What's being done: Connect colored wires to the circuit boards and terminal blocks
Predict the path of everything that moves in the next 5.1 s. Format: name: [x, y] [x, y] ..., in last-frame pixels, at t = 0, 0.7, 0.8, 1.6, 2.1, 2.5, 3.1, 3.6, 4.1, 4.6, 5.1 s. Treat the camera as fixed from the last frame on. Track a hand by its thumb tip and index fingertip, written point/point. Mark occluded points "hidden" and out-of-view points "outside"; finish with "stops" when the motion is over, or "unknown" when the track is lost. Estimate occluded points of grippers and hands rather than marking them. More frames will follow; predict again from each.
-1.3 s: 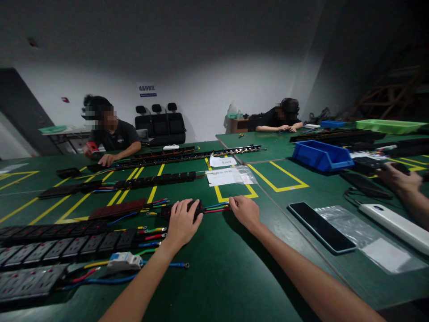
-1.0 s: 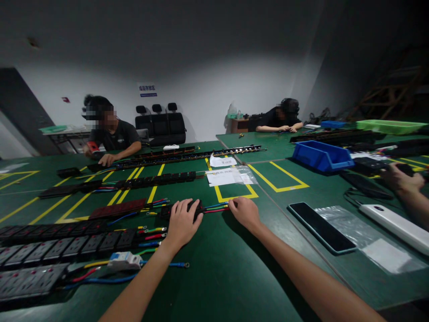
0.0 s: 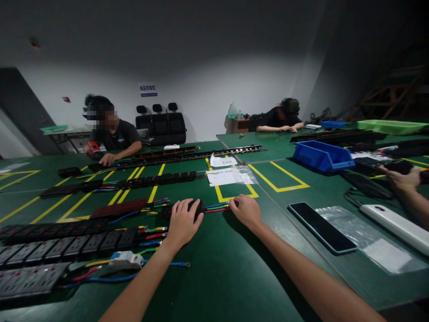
right hand: [232, 199]/[235, 208] [232, 197]/[231, 203] [232, 197]/[231, 202] [231, 198]/[233, 207] [230, 201]/[230, 203] [228, 201]/[231, 204] [228, 203]/[225, 199] [222, 208]/[216, 203] [230, 203]/[229, 203] [229, 202]/[226, 202] [228, 202]/[225, 201]

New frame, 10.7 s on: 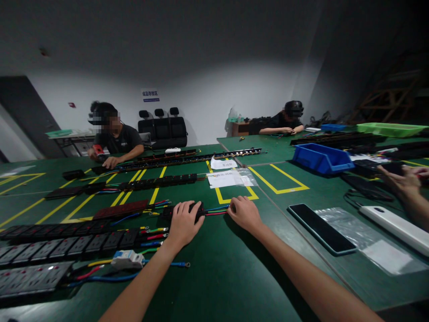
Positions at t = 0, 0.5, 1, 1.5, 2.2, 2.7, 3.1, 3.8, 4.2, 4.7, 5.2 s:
right hand: [230, 207]/[233, 210] [229, 205]/[228, 206] [225, 206]/[224, 207] [221, 207]/[221, 203] [221, 208]/[223, 208] stops

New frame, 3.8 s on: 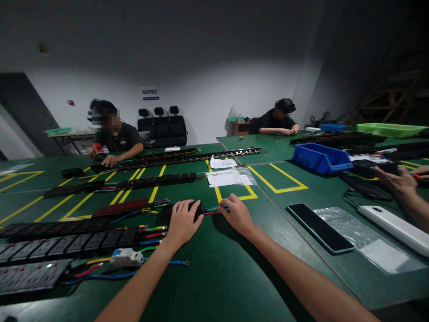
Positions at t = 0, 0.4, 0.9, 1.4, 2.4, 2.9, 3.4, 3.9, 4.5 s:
right hand: [220, 207]/[220, 206] [220, 207]/[220, 206] [220, 207]/[220, 206] [220, 207]/[220, 206] [226, 204]/[228, 200] [223, 212]/[227, 212] [222, 207]/[226, 208] stops

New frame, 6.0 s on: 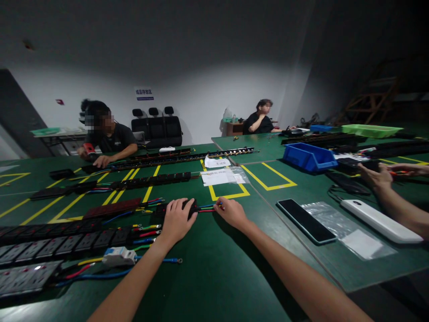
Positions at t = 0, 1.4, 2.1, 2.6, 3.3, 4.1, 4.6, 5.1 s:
right hand: [216, 206]/[217, 207] [216, 207]/[217, 208] [215, 206]/[216, 201] [220, 204]/[222, 204] [223, 191]/[226, 203] [222, 193]/[221, 199] [225, 191]/[223, 196] [223, 191]/[225, 199]

